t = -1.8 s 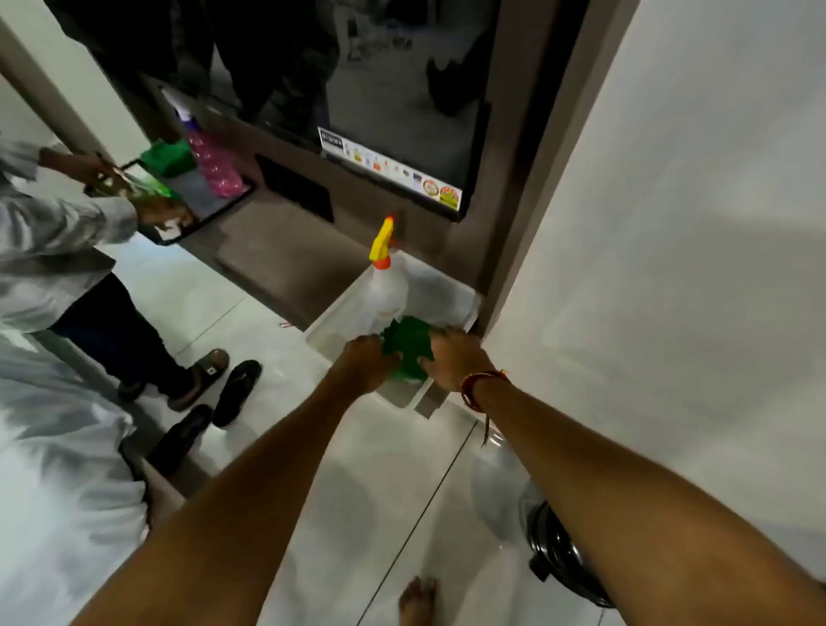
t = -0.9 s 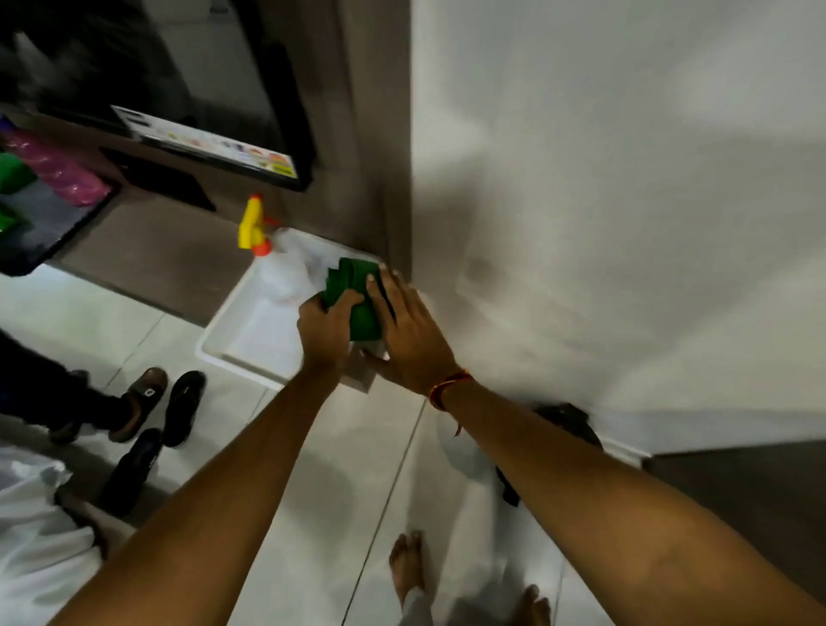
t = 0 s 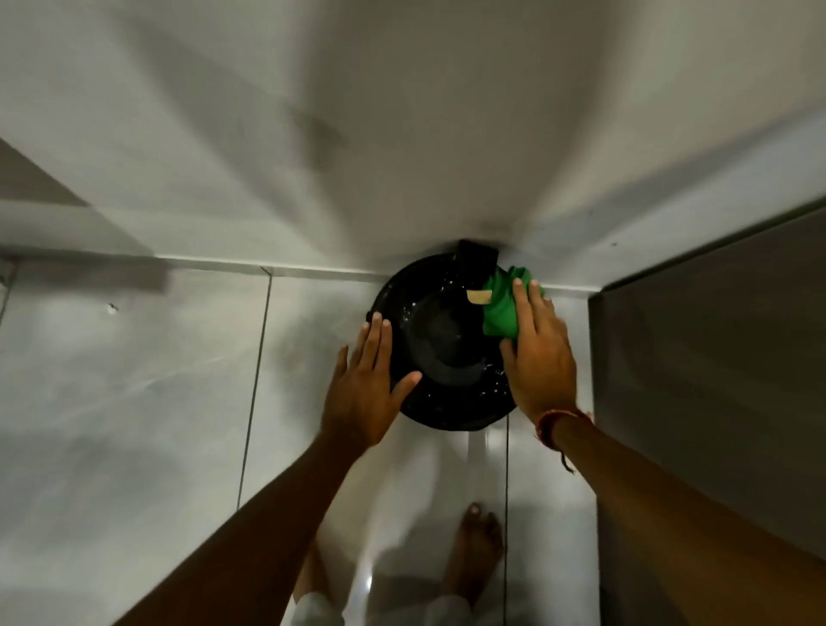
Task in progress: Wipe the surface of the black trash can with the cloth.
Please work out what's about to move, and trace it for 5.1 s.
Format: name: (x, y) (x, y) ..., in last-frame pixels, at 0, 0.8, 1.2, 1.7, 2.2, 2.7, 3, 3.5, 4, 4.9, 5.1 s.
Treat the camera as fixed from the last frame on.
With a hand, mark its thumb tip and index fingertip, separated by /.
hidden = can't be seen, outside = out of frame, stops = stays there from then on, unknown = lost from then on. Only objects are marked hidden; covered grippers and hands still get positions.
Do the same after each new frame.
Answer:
green cloth: (507, 303) (444, 314) (433, 322) (441, 305) (525, 299) (528, 362) (511, 398) (530, 372) (529, 371) (468, 312) (456, 351)
left hand: (417, 371)/(383, 322) (428, 379)/(386, 320) (430, 381)/(391, 321) (433, 382)/(389, 319) (442, 387)/(389, 317) (452, 383)/(400, 317) (452, 384)/(399, 319) (457, 377)/(401, 319) (464, 372)/(403, 316) (438, 434)/(406, 323) (429, 432)/(408, 322)
right hand: (511, 341)/(523, 285) (447, 352)/(426, 309) (424, 359)/(406, 315) (429, 341)/(408, 300) (523, 326)/(518, 280) (504, 382)/(518, 341) (486, 426)/(496, 383) (511, 386)/(540, 356) (534, 354)/(563, 331) (435, 312)/(465, 272) (428, 373)/(437, 322)

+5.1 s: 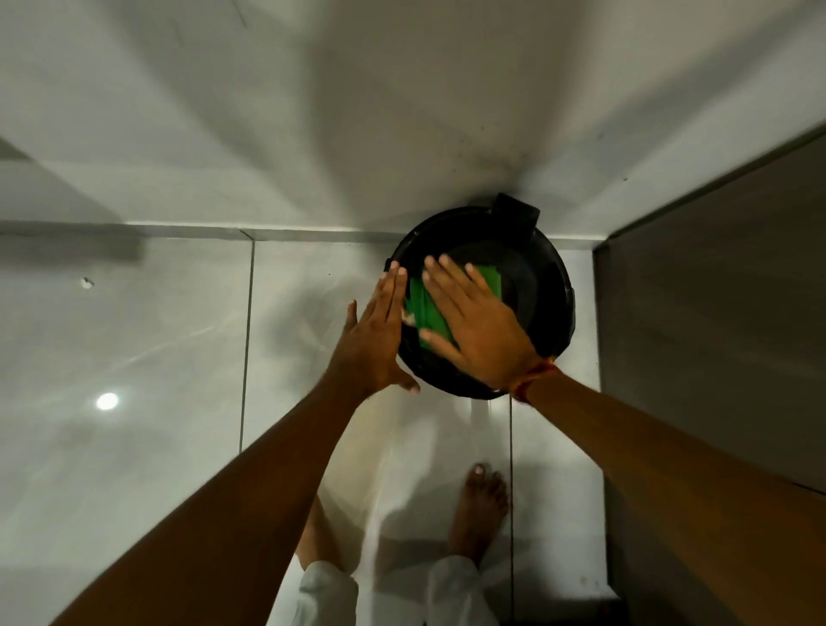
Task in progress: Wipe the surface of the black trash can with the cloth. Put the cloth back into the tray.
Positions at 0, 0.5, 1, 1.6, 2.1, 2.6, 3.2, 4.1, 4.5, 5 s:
green cloth: (452, 303) (458, 306) (501, 381) (551, 358) (496, 368) (539, 302) (537, 341) (517, 347) (581, 353) hidden
left hand: (426, 392)/(399, 275) (411, 375)/(402, 271) (403, 359)/(410, 272) (447, 371)/(411, 272) (450, 374)/(414, 274) (461, 376)/(419, 279) (453, 374)/(421, 278) (461, 376)/(436, 289) (495, 350)/(458, 325) unknown
right hand: (422, 328)/(430, 273) (420, 315)/(444, 268) (487, 410)/(466, 375) (559, 348)/(592, 333) (446, 375)/(504, 338) (530, 279)/(563, 261) (513, 341)/(531, 298) (490, 384)/(483, 320) (594, 315)/(604, 292) unknown

